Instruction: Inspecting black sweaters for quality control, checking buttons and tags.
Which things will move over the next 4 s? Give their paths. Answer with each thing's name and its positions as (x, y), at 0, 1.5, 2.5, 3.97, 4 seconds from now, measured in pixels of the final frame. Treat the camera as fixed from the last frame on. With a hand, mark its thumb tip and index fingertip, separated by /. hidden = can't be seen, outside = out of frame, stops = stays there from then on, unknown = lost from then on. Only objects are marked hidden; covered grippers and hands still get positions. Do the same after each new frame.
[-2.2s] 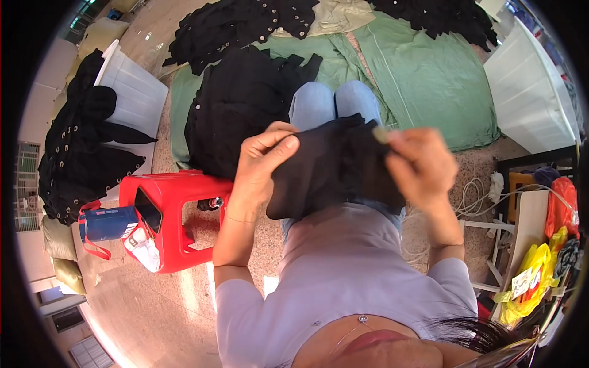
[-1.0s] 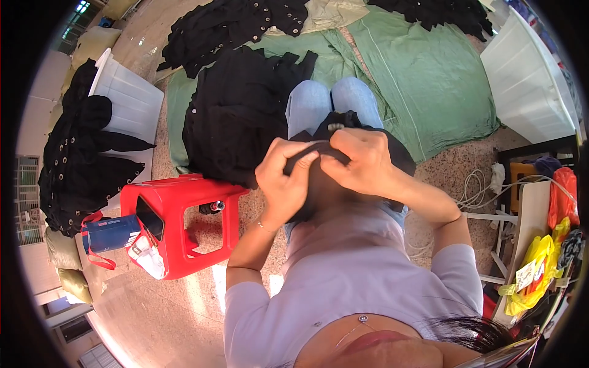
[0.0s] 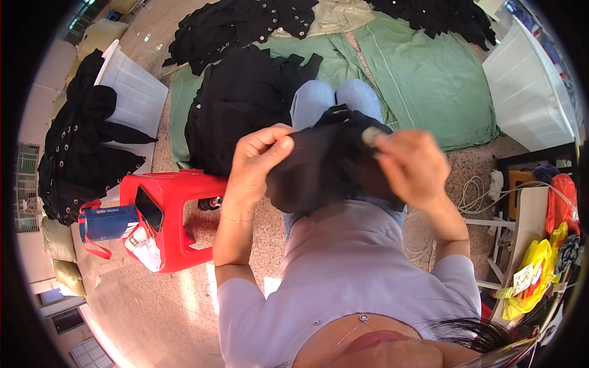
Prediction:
left hand: (293, 141)/(300, 141) (311, 157)/(317, 136) (316, 143)/(313, 146) (315, 160)/(316, 147) (315, 160)/(317, 148)
right hand: (382, 150)/(383, 137) (336, 147)/(336, 135) (342, 185)/(339, 169) (338, 168)/(328, 148) (337, 170)/(330, 150)

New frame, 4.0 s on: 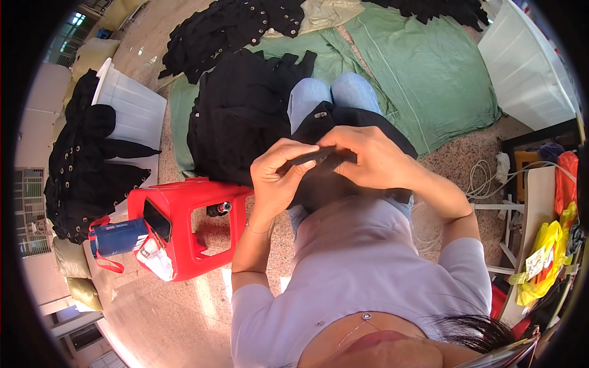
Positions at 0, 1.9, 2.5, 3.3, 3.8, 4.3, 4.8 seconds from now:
black buttoned sweater: (341, 158) (282, 23) (224, 19) hidden hidden hidden hidden
black buttoned sweater: (239, 112) (239, 112) (242, 103) (188, 57) (326, 114) (332, 136) (320, 118)
left hand: (313, 159)/(314, 147) outside (249, 130)/(226, 118) (191, 2)/outside (306, 51)/(304, 19) (332, 101)/(337, 72) (322, 52)/(341, 41)
right hand: (337, 166)/(327, 147) outside (360, 116)/(353, 98) (275, 94)/(285, 55) (405, 106)/(403, 91) (363, 88)/(371, 64) (259, 187)/(256, 175)

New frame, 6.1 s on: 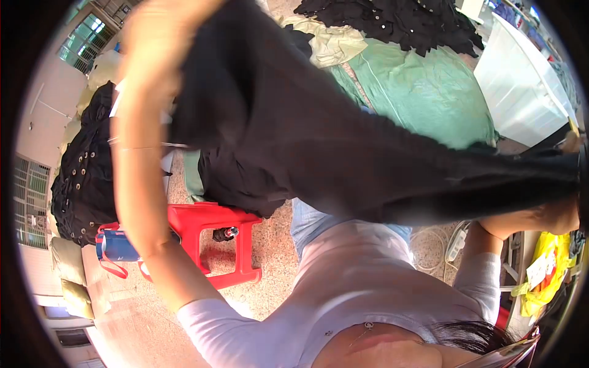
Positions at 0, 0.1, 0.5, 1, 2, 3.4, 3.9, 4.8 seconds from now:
black buttoned sweater: (322, 147) (357, 164) (362, 172) (344, 179) (344, 178) (343, 172) (339, 173) (347, 175)
left hand: outside (343, 65)/(317, 82) (319, 192)/(315, 189) (317, 174)/(322, 175) (328, 186)/(322, 176) (335, 176)/(333, 164) (326, 179)/(324, 172) (289, 165)/(291, 166)

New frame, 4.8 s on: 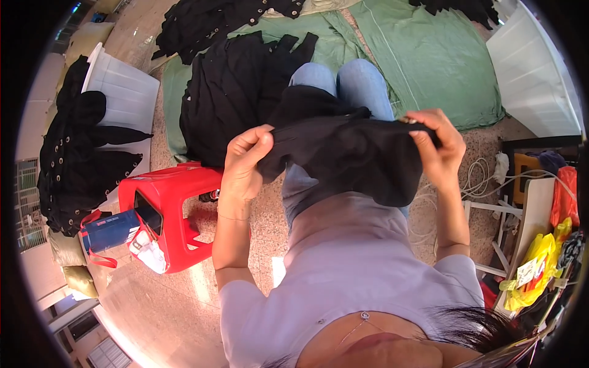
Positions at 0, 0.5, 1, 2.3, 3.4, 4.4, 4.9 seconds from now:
black buttoned sweater: (345, 147) (333, 140) (334, 145) (345, 145) (333, 145) (338, 142) (334, 137)
left hand: (272, 133)/(274, 133) (310, 134)/(316, 129) (316, 155)/(311, 143) (279, 139)/(284, 141) (316, 155)/(315, 146) (273, 149)/(274, 148) (309, 145)/(313, 141)
right hand: (414, 128)/(411, 115) (341, 158)/(336, 148) (337, 161)/(315, 125) (409, 125)/(411, 113) (331, 163)/(329, 143) (402, 123)/(401, 109) (343, 166)/(336, 155)

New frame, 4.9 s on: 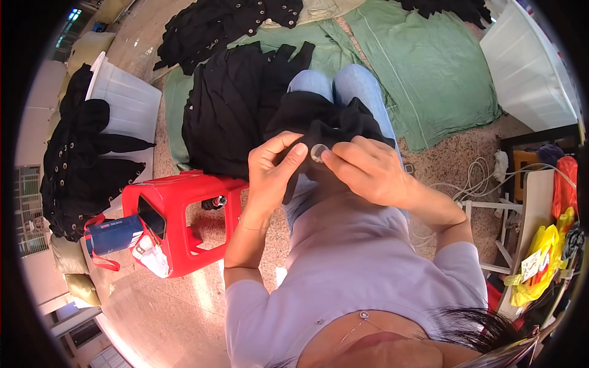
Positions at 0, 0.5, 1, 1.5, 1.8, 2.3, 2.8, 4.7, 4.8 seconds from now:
black buttoned sweater: (329, 138) (330, 147) (330, 145) (333, 145) (333, 145) (328, 134) (327, 133) (339, 112) (329, 84)
left hand: (306, 147)/(310, 143) (312, 160)/(309, 146) (306, 151)/(301, 145) (276, 166)/(271, 162) (262, 165)/(263, 166) (293, 146)/(295, 143) (291, 150)/(288, 134) (258, 37)/(272, 24) (227, 10)/outside
right hand: (339, 166)/(332, 155) (332, 165)/(316, 138) (318, 154)/(335, 150) (360, 131)/(352, 119) (369, 123)/(368, 112) (330, 169)/(318, 161) (321, 165)/(311, 155) (419, 19)/(437, 27) outside

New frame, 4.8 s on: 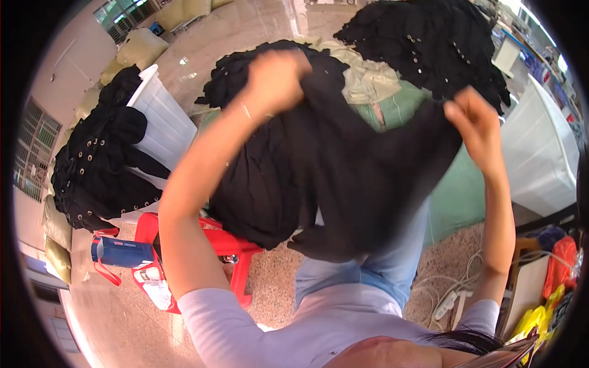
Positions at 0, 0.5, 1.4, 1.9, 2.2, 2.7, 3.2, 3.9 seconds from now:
black buttoned sweater: (364, 179) (215, 24) hidden hidden hidden hidden hidden hidden
left hand: (295, 89)/(307, 75) (273, 157)/(264, 142) (345, 234)/(347, 213) (348, 237)/(357, 229) (351, 241)/(366, 230) (354, 241)/(368, 229) (353, 240)/(364, 231) (342, 245)/(338, 245)
right hand: (449, 115)/(459, 119) (378, 195)/(374, 177) (359, 225)/(364, 208) (348, 228)/(350, 214) stops

